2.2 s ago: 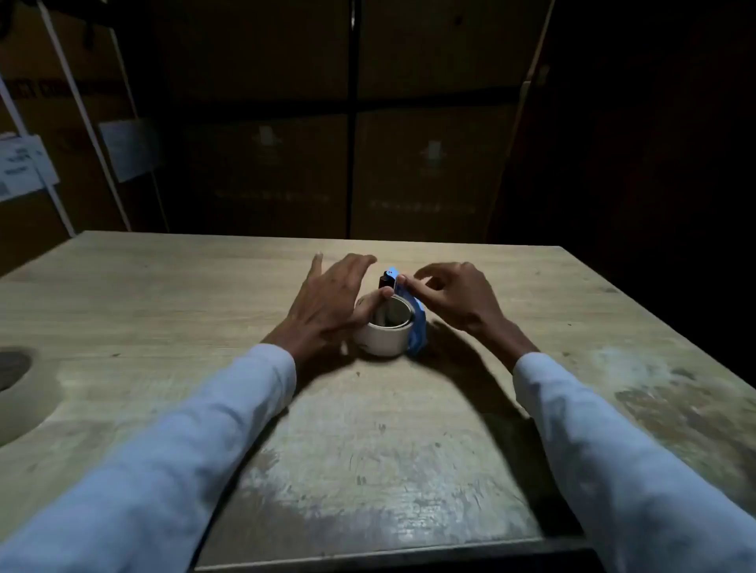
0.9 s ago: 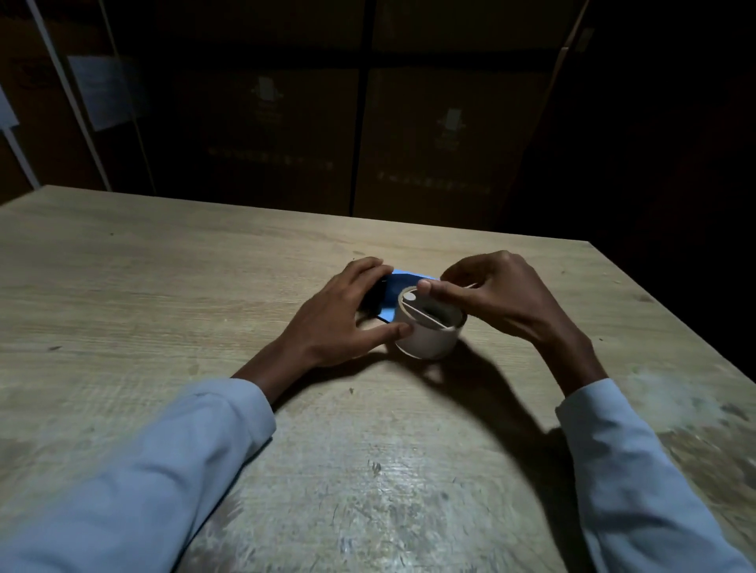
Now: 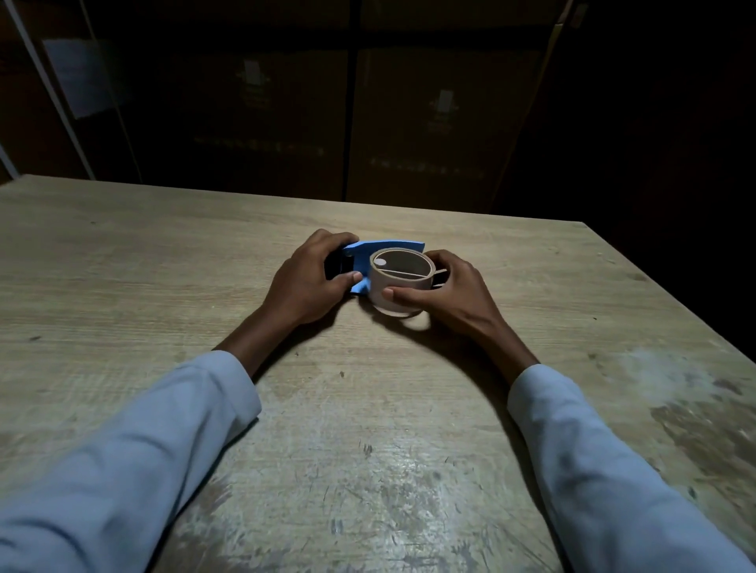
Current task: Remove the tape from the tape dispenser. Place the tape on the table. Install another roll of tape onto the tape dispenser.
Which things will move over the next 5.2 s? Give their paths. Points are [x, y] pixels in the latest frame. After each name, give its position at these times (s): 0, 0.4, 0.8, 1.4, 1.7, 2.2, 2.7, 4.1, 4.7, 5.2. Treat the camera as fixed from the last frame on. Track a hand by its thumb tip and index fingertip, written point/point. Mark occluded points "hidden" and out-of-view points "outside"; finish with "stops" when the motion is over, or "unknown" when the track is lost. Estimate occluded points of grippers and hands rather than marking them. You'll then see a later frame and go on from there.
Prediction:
blue tape dispenser: [372, 267] [365, 269] [369, 270] [353, 259] stops
nearly empty whitish tape roll: [400, 280] [400, 273] [414, 245] [285, 244] [106, 264] [69, 277] [57, 279] stops
yellowish clear tape roll: outside outside outside outside outside outside outside [335, 296] [390, 309] [391, 302]
left hand: [359, 271]/[355, 236] [356, 270]/[354, 232] [358, 270]/[353, 232] [257, 265]/[245, 209] [75, 295]/[71, 256] [54, 305]/[17, 278] outside [328, 295]/[335, 255] [357, 281]/[363, 268] [359, 274]/[374, 261]
right hand: [388, 290]/[410, 262] [379, 287]/[406, 247] [390, 258]/[435, 221] [277, 278]/[310, 206] [118, 306]/[116, 249] [44, 312]/[72, 260] outside [352, 260]/[349, 250] [399, 283]/[382, 257] [401, 273]/[387, 251]

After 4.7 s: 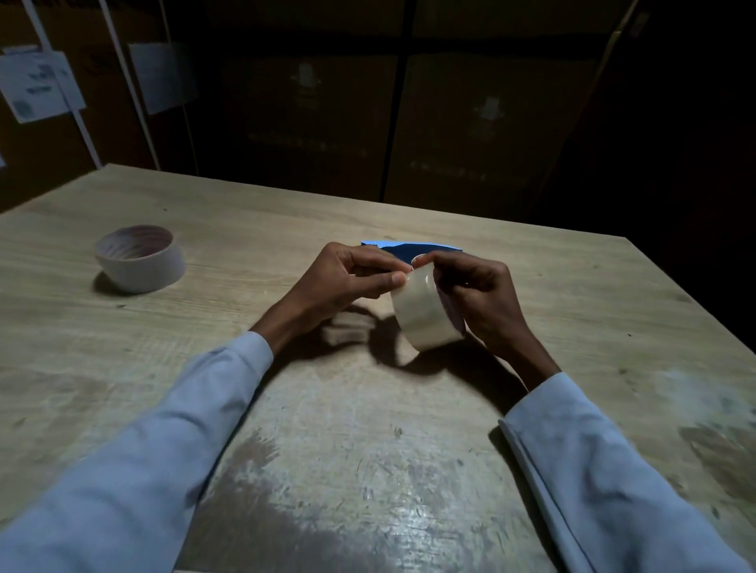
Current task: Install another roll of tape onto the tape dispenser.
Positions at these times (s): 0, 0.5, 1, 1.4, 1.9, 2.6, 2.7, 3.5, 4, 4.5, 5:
yellowish clear tape roll: [428, 306] [429, 301] [427, 303] [425, 306] [424, 307] [428, 296] [425, 288] [411, 284] [415, 286] [410, 280] [397, 280]
left hand: [399, 278]/[405, 267] [401, 272]/[415, 261] [405, 274]/[414, 263] [399, 271]/[407, 269] [397, 274]/[400, 278] [407, 269]/[403, 262] [414, 273]/[411, 258] [414, 293]/[401, 244] [417, 299]/[406, 254] [407, 290]/[393, 249] [418, 282]/[397, 253]
right hand: [436, 283]/[422, 258] [439, 274]/[427, 252] [440, 273]/[426, 253] [435, 272]/[423, 254] [433, 273]/[423, 254] [454, 269]/[437, 243] [458, 267]/[442, 236] [427, 263]/[426, 254] [448, 265]/[437, 263] [410, 271]/[422, 248] [398, 300]/[406, 253]

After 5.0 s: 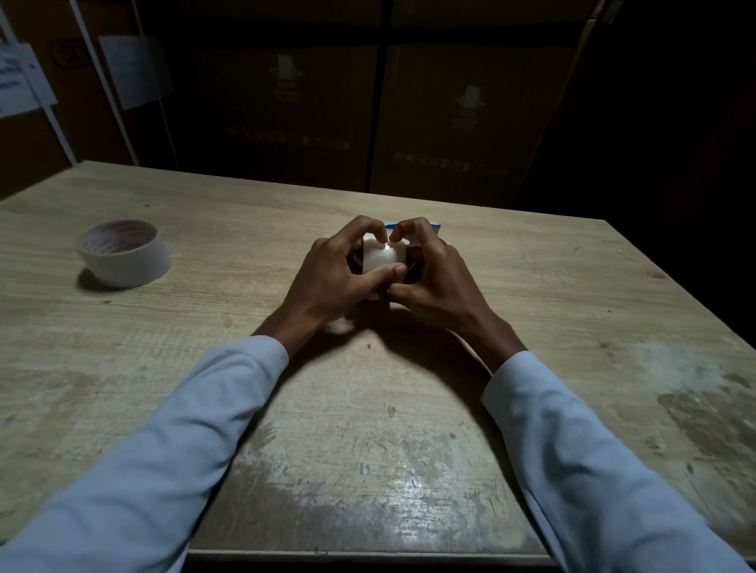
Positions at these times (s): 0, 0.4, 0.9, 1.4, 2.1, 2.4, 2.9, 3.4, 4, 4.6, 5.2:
yellowish clear tape roll: [384, 261] [382, 259] [378, 258] [382, 263] [396, 265] [393, 264] [396, 270] [393, 271] [400, 258] [406, 271] [414, 264]
left hand: [405, 265]/[383, 238] [403, 272]/[378, 235] [395, 271]/[373, 238] [384, 242]/[366, 235] [388, 247]/[388, 235] [387, 239]/[376, 229] [385, 246]/[380, 244] [382, 257]/[377, 256] [395, 247]/[381, 236] [397, 277]/[398, 225] [396, 254]/[389, 233]
right hand: [386, 285]/[393, 238] [387, 284]/[392, 241] [385, 286]/[392, 260] [393, 270]/[404, 220] [409, 257]/[410, 223] [404, 258]/[407, 222] [399, 270]/[405, 225] [400, 276]/[402, 237] [403, 258]/[412, 228] [405, 254]/[416, 251] [417, 257]/[420, 238]

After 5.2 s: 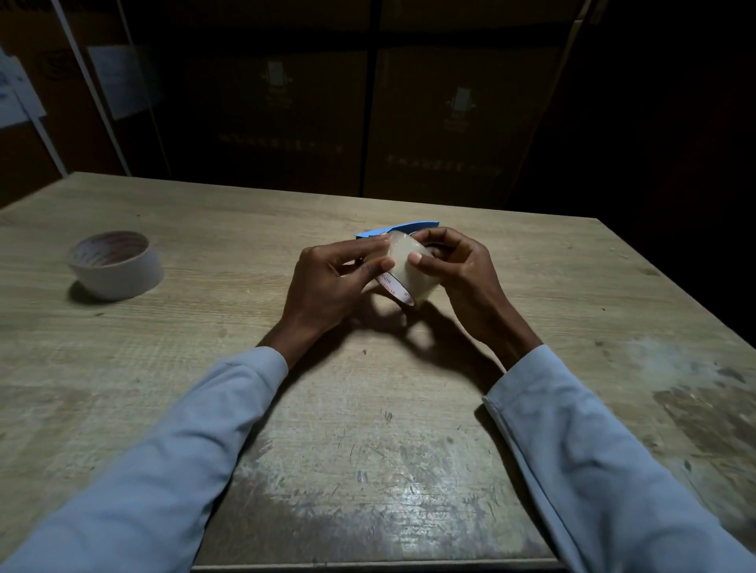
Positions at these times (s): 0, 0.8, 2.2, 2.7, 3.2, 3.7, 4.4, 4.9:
yellowish clear tape roll: [408, 268] [385, 268] [381, 270] [380, 269] [378, 267] [370, 262] stops
left hand: [389, 259]/[382, 238] [406, 293]/[390, 237] [392, 297]/[384, 242] [389, 295]/[381, 240] [396, 291]/[379, 236] [381, 287]/[368, 233] [390, 293]/[382, 246] [379, 290]/[371, 239]
right hand: [411, 261]/[413, 242] [407, 252]/[404, 243] [402, 250]/[402, 246] [406, 256]/[403, 247] [412, 251]/[404, 238] [395, 254]/[393, 251] [394, 260]/[404, 273] [397, 258]/[397, 254]

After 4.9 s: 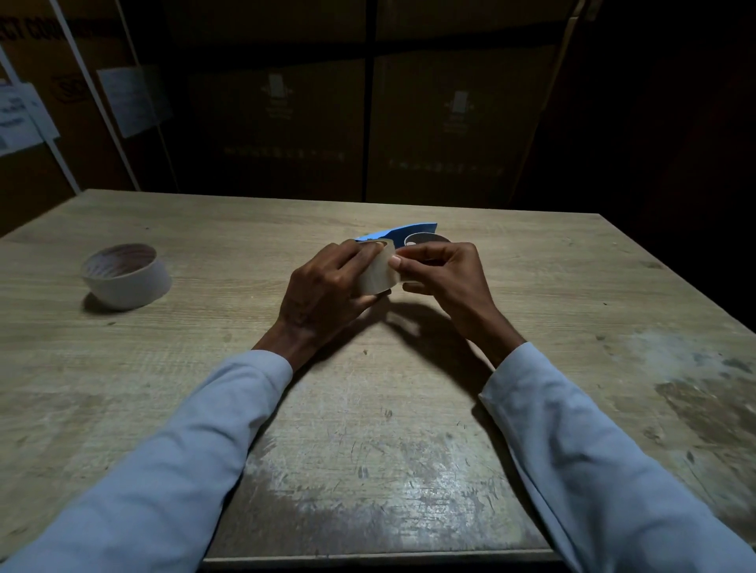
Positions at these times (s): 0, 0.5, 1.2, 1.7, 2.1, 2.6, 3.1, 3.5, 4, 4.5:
blue tape dispenser: [398, 240] [398, 240] [398, 240] [398, 240] [398, 240] [398, 240] [398, 240] [398, 244] [398, 248] [390, 258]
yellowish clear tape roll: [370, 267] [371, 277] [368, 269] [373, 272] [370, 270] [379, 263] [379, 268] [392, 248] [439, 226] [425, 245]
left hand: [378, 291]/[368, 242] [397, 300]/[379, 256] [386, 293]/[369, 242] [380, 298]/[373, 247] [382, 293]/[371, 244] [385, 284]/[366, 235] [373, 276]/[362, 249] [379, 276]/[373, 245] [396, 257]/[382, 226] [375, 260]/[381, 233]
right hand: [394, 260]/[394, 256] [398, 271]/[398, 281] [388, 263]/[393, 258] [406, 262]/[404, 266] [393, 261]/[400, 267] [418, 245]/[416, 255] [459, 202]/[428, 221] [405, 273]/[406, 243] [432, 261]/[439, 228] [420, 277]/[430, 244]

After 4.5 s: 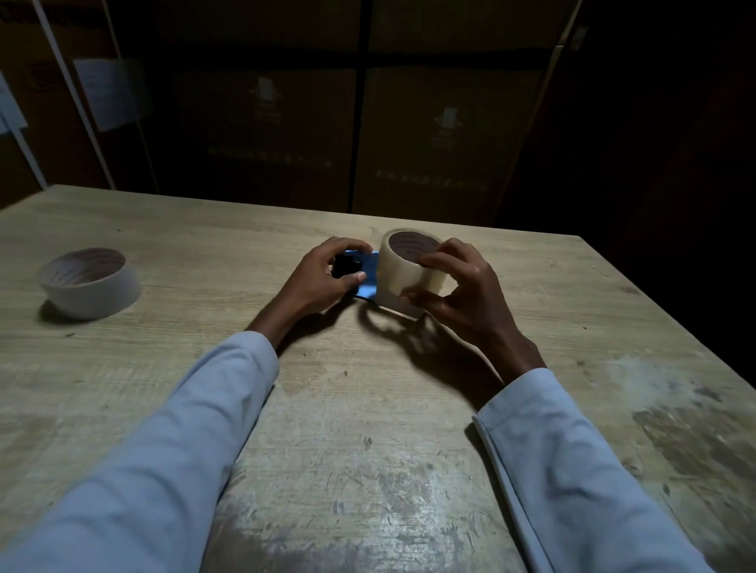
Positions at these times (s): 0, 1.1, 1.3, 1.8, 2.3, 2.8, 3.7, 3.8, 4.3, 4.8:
yellowish clear tape roll: [411, 263] [412, 273] [410, 274] [410, 275] [402, 279] [400, 283] stops
left hand: [360, 275]/[367, 248] [372, 255]/[375, 253] [358, 260]/[373, 255] [358, 272]/[378, 254] [350, 269]/[367, 263] [363, 268]/[362, 265] [350, 261]/[351, 260] [347, 262]/[348, 264] [349, 262]/[343, 260] [353, 264]/[344, 259]
right hand: [405, 296]/[416, 262] [413, 284]/[402, 254] [409, 284]/[393, 254] [420, 284]/[395, 257] [402, 280]/[393, 258] [399, 280]/[401, 275] [380, 285]/[397, 257] [379, 285]/[396, 257] [384, 285]/[406, 253] [384, 283]/[413, 241]

